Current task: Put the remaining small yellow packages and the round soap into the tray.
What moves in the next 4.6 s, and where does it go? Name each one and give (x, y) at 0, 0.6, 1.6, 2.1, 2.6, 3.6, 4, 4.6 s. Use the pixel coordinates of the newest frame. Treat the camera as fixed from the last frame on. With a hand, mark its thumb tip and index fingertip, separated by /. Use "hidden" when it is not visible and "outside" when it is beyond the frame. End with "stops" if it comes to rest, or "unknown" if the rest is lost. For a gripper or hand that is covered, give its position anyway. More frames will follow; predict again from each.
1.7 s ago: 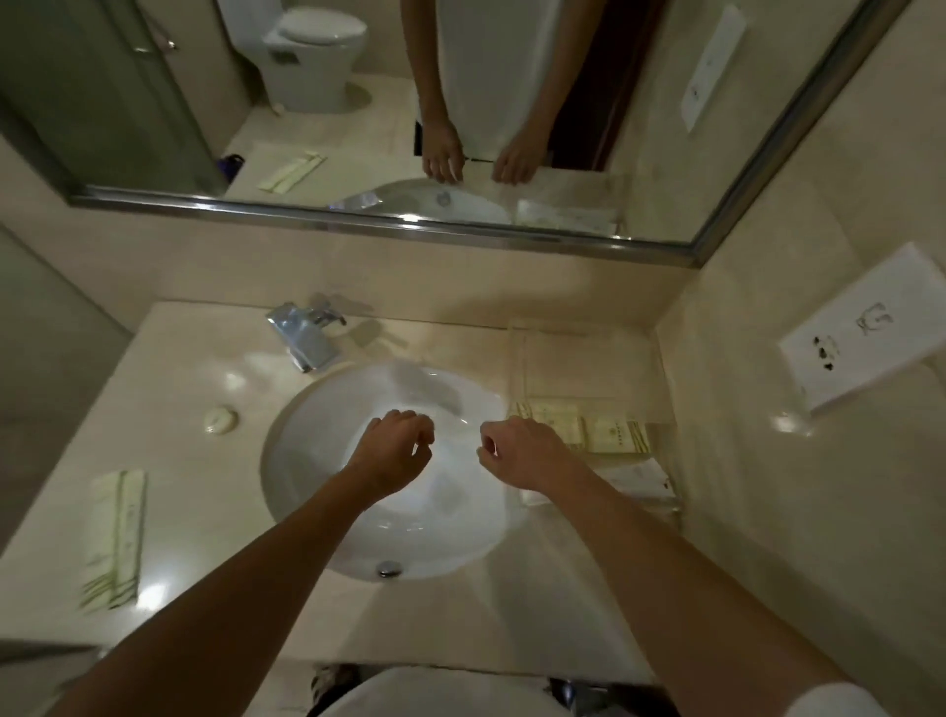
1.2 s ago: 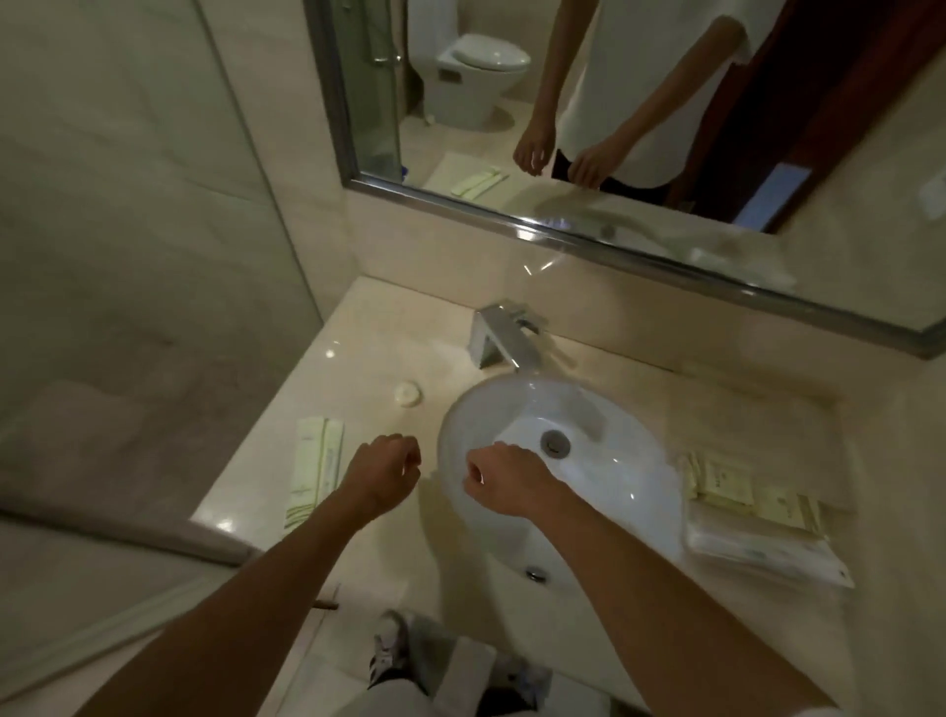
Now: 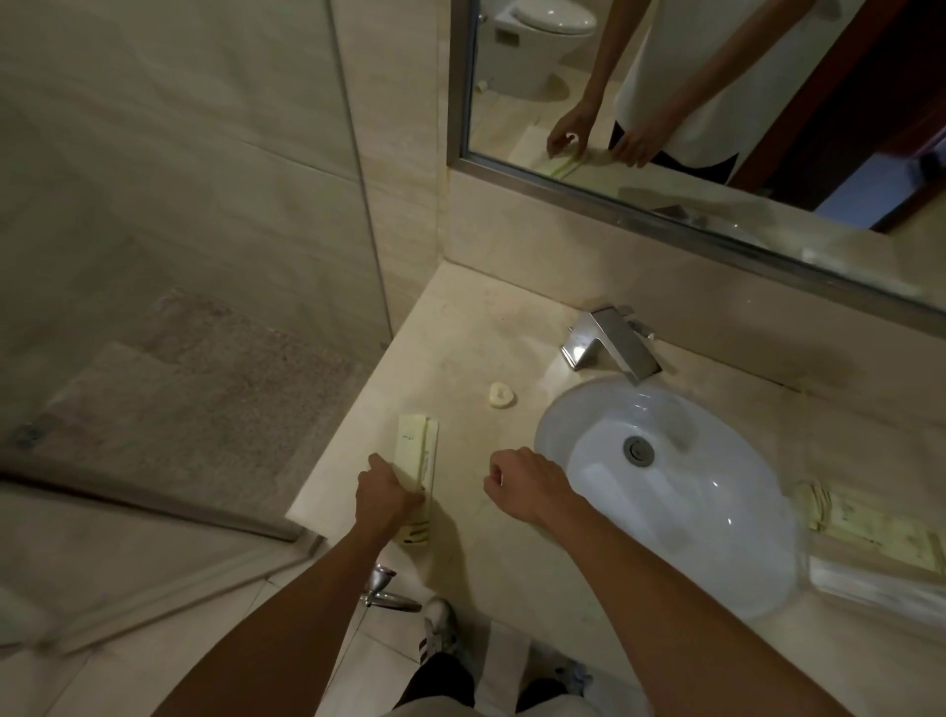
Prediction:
long yellow package: (409, 470) (474, 446) (568, 469) (746, 506) (941, 624) outside (943, 618) (843, 552)
long yellow package: (429, 476) (429, 476) (455, 473) (650, 469) (822, 536) (912, 577) (905, 570) hidden
left hand: (429, 494)/(388, 472) (493, 483)/(463, 462) (473, 497)/(437, 476) (646, 484)/(646, 495) (819, 542)/(818, 539) (875, 567)/(900, 566) (882, 567)/(879, 573) (807, 508)/(816, 509)
right hand: (490, 474)/(500, 481) (466, 451)/(480, 462) (559, 467)/(570, 467) (749, 517)/(762, 519) outside outside outside (897, 565)/(899, 556)

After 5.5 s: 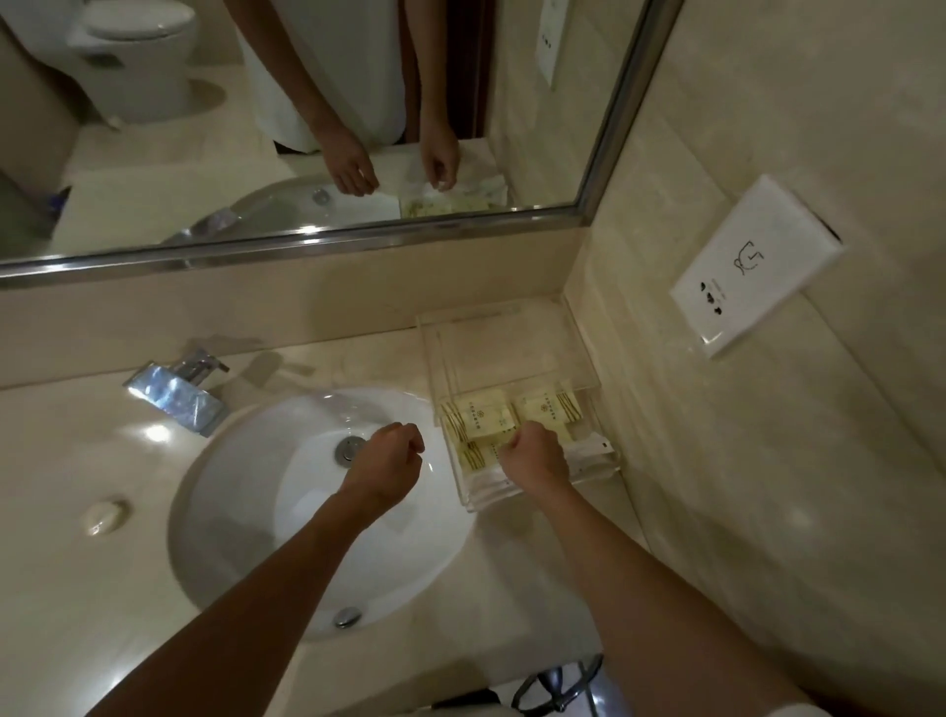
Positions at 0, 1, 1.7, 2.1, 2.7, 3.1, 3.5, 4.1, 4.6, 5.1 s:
round soap: (103, 517) (103, 517) (95, 521) (97, 524) (404, 459) (560, 440) (580, 417) stops
left hand: (407, 450)/(421, 448) (93, 571)/(95, 567) (15, 584)/(28, 578) (35, 566)/(44, 565) (351, 470)/(354, 464) (469, 465)/(470, 462) (472, 454)/(476, 457) (483, 464)/(471, 451) (487, 530)/(472, 459) (476, 511)/(472, 457)
right hand: (511, 445)/(512, 445) (160, 531)/(167, 529) (92, 539)/(101, 501) (88, 545)/(112, 510) (396, 480)/(413, 453) (545, 452)/(561, 436) (568, 430)/(583, 412) (575, 430)/(586, 416) (577, 500)/(579, 433) (577, 492)/(576, 430)

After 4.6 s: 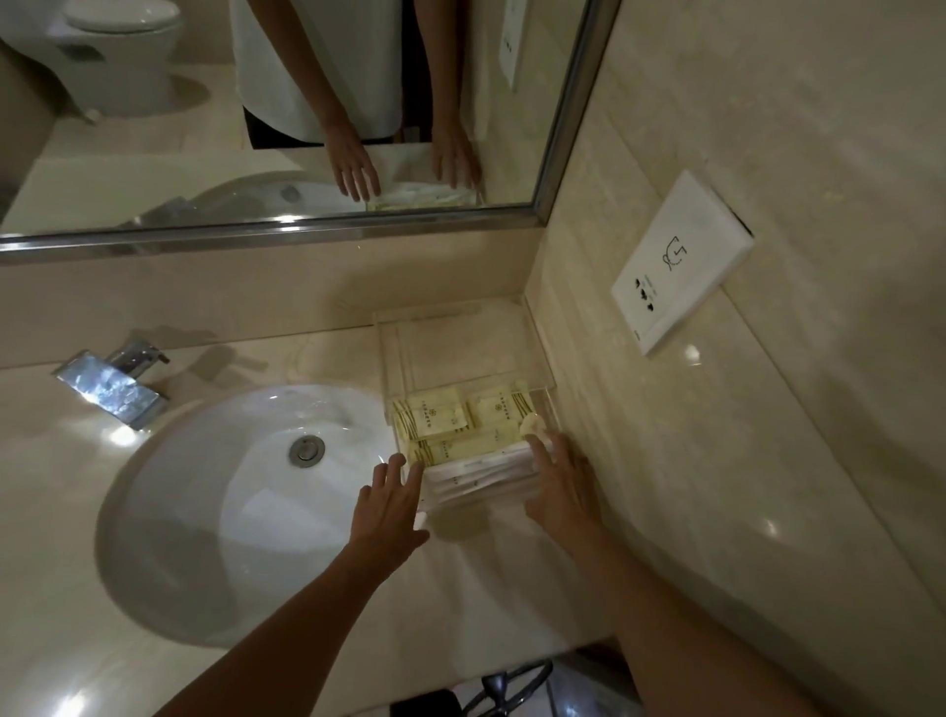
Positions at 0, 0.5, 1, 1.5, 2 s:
clear plastic tray: (473, 449) (475, 448) (472, 430) (465, 402) (459, 381)
left hand: (433, 532)/(420, 459) (422, 512)/(421, 457) (408, 490)/(421, 447) (405, 451)/(407, 412) (406, 436)/(407, 397)
right hand: (526, 503)/(531, 435) (528, 494)/(529, 432) (541, 469)/(530, 416) (538, 444)/(520, 403) (529, 424)/(514, 394)

